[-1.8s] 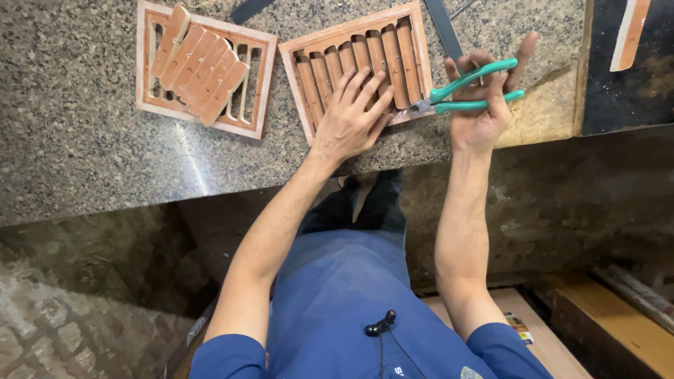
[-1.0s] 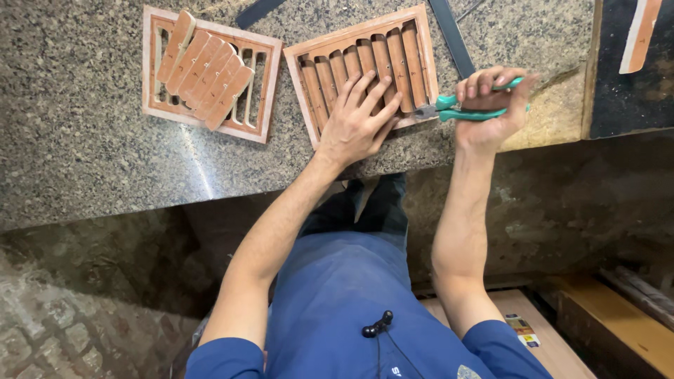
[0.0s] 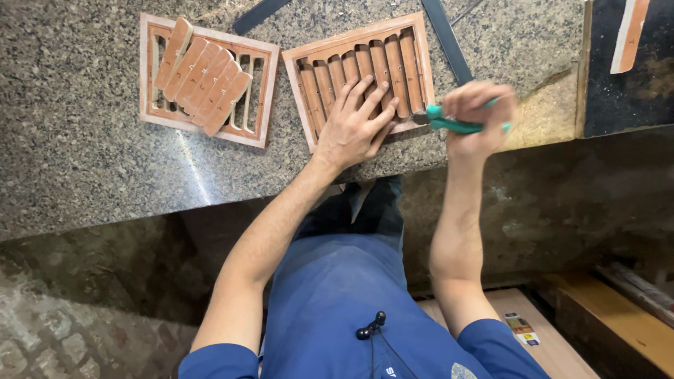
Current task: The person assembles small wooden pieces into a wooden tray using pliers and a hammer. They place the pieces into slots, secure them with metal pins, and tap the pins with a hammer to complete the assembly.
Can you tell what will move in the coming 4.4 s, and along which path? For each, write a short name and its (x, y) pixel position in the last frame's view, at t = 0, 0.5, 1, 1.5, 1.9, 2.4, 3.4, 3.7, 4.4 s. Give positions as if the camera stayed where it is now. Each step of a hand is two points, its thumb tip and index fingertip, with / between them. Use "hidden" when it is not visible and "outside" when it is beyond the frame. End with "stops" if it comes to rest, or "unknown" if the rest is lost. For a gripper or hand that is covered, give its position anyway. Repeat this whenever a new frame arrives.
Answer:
green-handled pliers: (449, 118) (388, 154) (414, 145) (455, 113) (456, 120) (449, 128) (426, 147) (467, 122) (461, 117)
left hand: (392, 124)/(394, 100) (381, 130)/(392, 98) (381, 126)/(390, 101) (404, 126)/(401, 107) (405, 113)/(408, 112) (373, 114)/(381, 93) (366, 114)/(376, 91) (366, 113)/(377, 92) (371, 114)/(379, 95)
right hand: (491, 96)/(467, 103) (367, 136)/(375, 134) (402, 125)/(405, 114) (514, 99)/(515, 65) (521, 110)/(484, 103) (496, 110)/(469, 118) (415, 126)/(411, 126) (522, 112)/(509, 82) (527, 102)/(531, 72)

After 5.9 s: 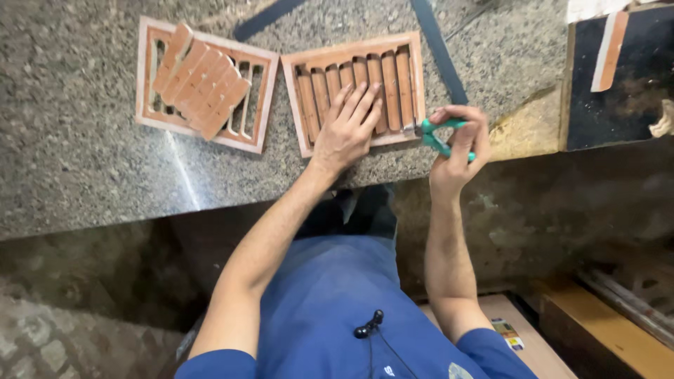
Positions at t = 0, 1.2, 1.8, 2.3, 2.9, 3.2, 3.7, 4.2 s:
green-handled pliers: (439, 135) (355, 160) (347, 148) (357, 123) (353, 119) (365, 124) (373, 133) (386, 155)
hammer with wooden handle: hidden hidden (475, 188) (454, 182) (474, 171) (476, 175) (474, 174) (468, 174)
left hand: (370, 120)/(377, 98) (373, 142)/(368, 141) (364, 131)/(363, 128) (375, 104)/(378, 103) (376, 122)/(368, 95) (389, 126)/(382, 100) (392, 137)/(391, 110) (399, 138)/(398, 127)

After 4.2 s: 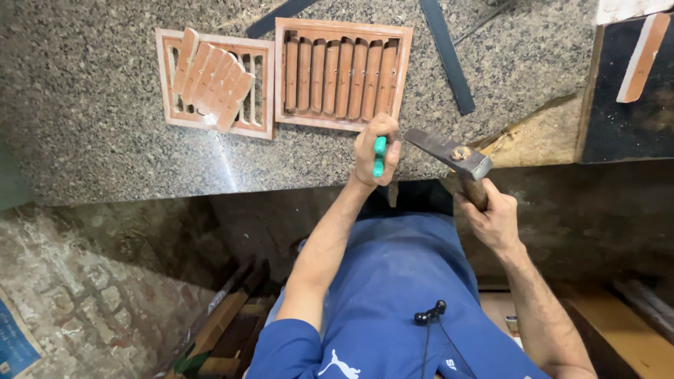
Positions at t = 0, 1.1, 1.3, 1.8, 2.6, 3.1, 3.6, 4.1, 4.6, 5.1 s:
green-handled pliers: (380, 154) (307, 119) (273, 113) (282, 137) (298, 153) (387, 180) (444, 177) (453, 147) (446, 123) (433, 121)
hammer with wooden handle: (470, 176) (497, 146) (531, 118) (524, 116) stops
left hand: (394, 138)/(393, 128) (329, 108)/(326, 102) (285, 109)/(266, 101) (296, 135)/(278, 124) (311, 146)/(295, 137) (372, 184)/(375, 156) (389, 128)/(399, 116) (376, 132)/(396, 118) (368, 123)/(377, 116) (371, 124)/(376, 119)
right hand: (459, 195)/(469, 188) (495, 153)/(516, 151) (524, 129)/(546, 121) (413, 157)/(434, 112) (411, 125)/(414, 102) (398, 162)/(389, 146) (482, 175)/(478, 145) (495, 150)/(494, 119) (492, 129)/(507, 100) (474, 122)/(494, 100)

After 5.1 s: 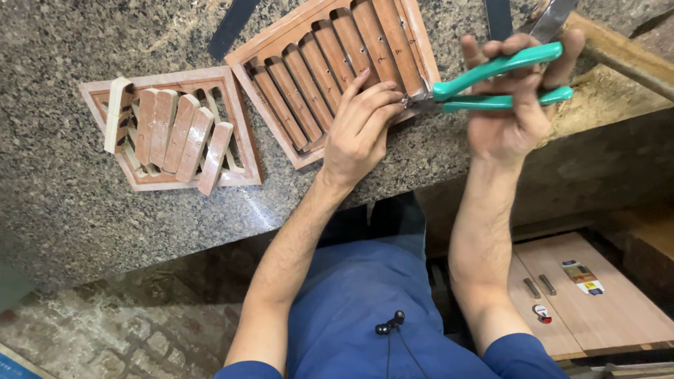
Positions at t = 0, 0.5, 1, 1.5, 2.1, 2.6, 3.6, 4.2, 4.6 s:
green-handled pliers: (479, 88) (477, 99) (465, 118) (443, 125) (459, 119) (468, 108) (444, 143) (425, 142) (420, 142)
left hand: (392, 113)/(398, 106) (395, 116)/(400, 109) (382, 115)/(393, 103) (379, 120)/(393, 106) (376, 114)/(389, 106) (379, 111)/(390, 106) (372, 125)/(388, 104) (368, 131)/(377, 110) (370, 132)/(375, 116)
right hand: (544, 78)/(573, 37) (608, 67)/(538, 87) (559, 96)/(531, 115) (499, 119)/(479, 139) (504, 122)/(486, 90) (536, 101)/(533, 60) (456, 133)/(445, 146) (378, 169)/(388, 172) (356, 188)/(373, 178)

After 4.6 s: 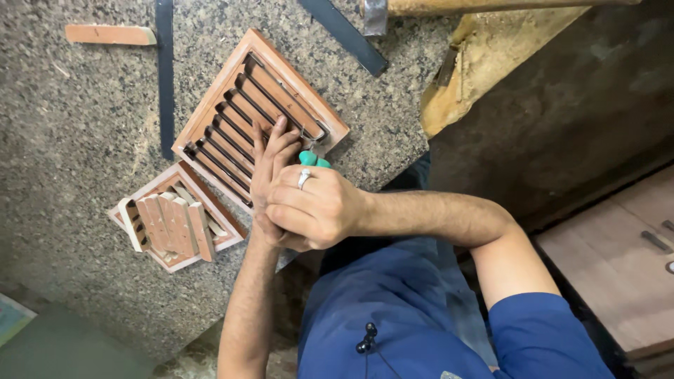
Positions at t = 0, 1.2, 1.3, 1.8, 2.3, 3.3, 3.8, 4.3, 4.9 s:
green-handled pliers: (313, 162) (319, 150) (308, 152) (305, 188) (314, 131) (345, 98) (345, 109) (334, 142) (412, 86)
left hand: (304, 162)/(302, 146) (292, 141)/(293, 124) (295, 143)/(293, 120) (303, 145)/(293, 122) (292, 140)/(291, 120) (293, 139)/(291, 120) (296, 139)/(292, 116) (305, 130)/(297, 110) (346, 146)/(340, 125)
right hand: (267, 225)/(276, 212) (345, 118)/(345, 143) (328, 124)/(332, 149) (284, 183)/(285, 173) (362, 114)/(321, 78) (410, 18)/outside (421, 27)/(393, 68) (461, 108)/(424, 93) (541, 22)/(488, 43)

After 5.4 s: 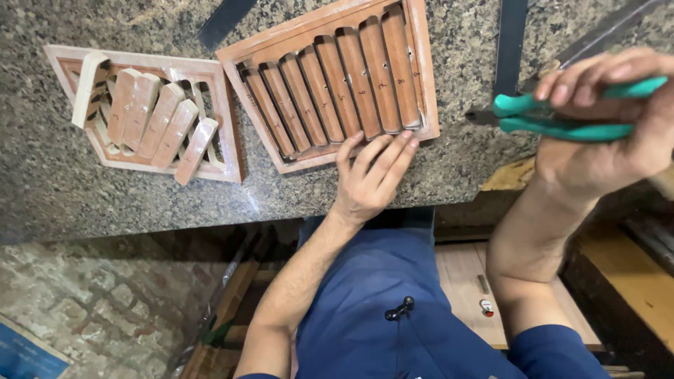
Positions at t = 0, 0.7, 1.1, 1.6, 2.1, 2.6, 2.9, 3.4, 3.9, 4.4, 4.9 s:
green-handled pliers: (558, 114) (506, 15) (497, 40) stops
small dark metal piece: hidden (454, 91) (454, 91) (460, 124) (421, 173) (427, 139) (420, 140) (425, 137) (422, 134) (497, 173) outside
left hand: (403, 158)/(411, 142) (409, 173)/(423, 143) (400, 150)/(394, 131) (387, 158)/(388, 147) (412, 175)/(412, 165) (398, 166)/(414, 138) (392, 172)/(404, 145) (389, 170)/(402, 143) (385, 172)/(396, 148) (484, 180)/(491, 161) unknown
right hand: (669, 99)/(603, 102) outside (475, 100)/(477, 85) (462, 124)/(472, 110) (433, 176)/(437, 163) (437, 145)/(442, 132) (433, 142)/(439, 134) (437, 141)/(446, 136) (434, 139)/(443, 137) (503, 177)/(514, 170) outside

